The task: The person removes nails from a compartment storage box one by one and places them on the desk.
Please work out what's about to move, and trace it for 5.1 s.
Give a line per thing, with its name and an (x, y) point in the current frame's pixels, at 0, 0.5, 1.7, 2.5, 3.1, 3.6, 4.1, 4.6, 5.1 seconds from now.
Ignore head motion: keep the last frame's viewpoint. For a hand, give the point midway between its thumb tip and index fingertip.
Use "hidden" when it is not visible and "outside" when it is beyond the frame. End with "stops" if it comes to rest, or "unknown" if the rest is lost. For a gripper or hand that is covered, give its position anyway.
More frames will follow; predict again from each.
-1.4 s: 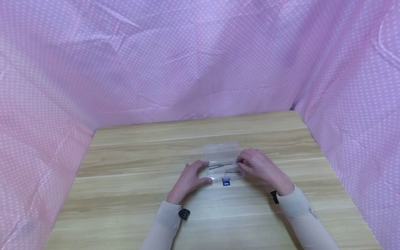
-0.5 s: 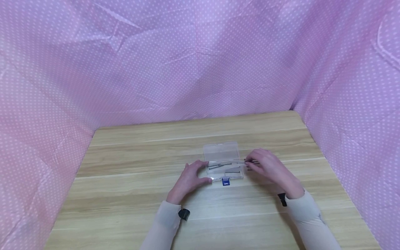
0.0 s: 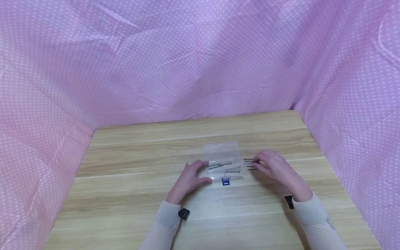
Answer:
long metal nail: (256, 162) (260, 164) (257, 169) (255, 171) (255, 172) (255, 173) (253, 173) (253, 173) hidden
right hand: (253, 165) (258, 167) (259, 172) (257, 172) (257, 173) (258, 173) (255, 168) (248, 165) (239, 165)

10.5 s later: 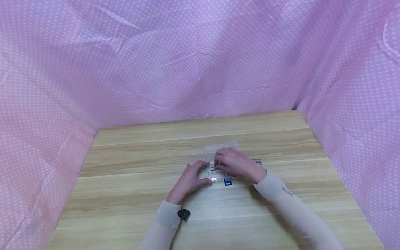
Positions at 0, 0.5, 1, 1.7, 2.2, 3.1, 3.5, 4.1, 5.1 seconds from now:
long metal nail: (217, 165) (219, 165) (222, 165) (227, 164) (230, 164) (239, 164) (244, 164) (250, 164) (255, 159)
right hand: (215, 168) (216, 168) (219, 167) (225, 167) (230, 166) (239, 166) (244, 166) (250, 166) (255, 160)

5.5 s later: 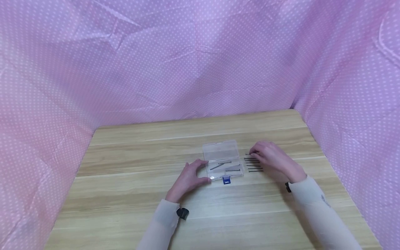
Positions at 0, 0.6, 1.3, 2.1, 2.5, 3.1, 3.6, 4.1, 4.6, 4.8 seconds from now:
right hand: (251, 156) (249, 155) (248, 156) (248, 156) (248, 157) (247, 154) (239, 159) (234, 162) (237, 163) (236, 165)

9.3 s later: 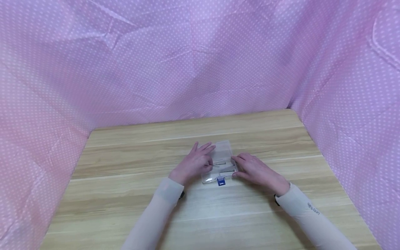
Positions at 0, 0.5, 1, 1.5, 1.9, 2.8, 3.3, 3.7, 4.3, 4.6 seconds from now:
long metal nail: (212, 165) (207, 163) (202, 164) (198, 165) (192, 166) (186, 165) (185, 167) (185, 167) hidden hidden
left hand: (209, 168) (207, 166) (201, 166) (195, 168) (190, 168) (184, 167) (182, 167) (182, 168) (192, 163) (205, 164)

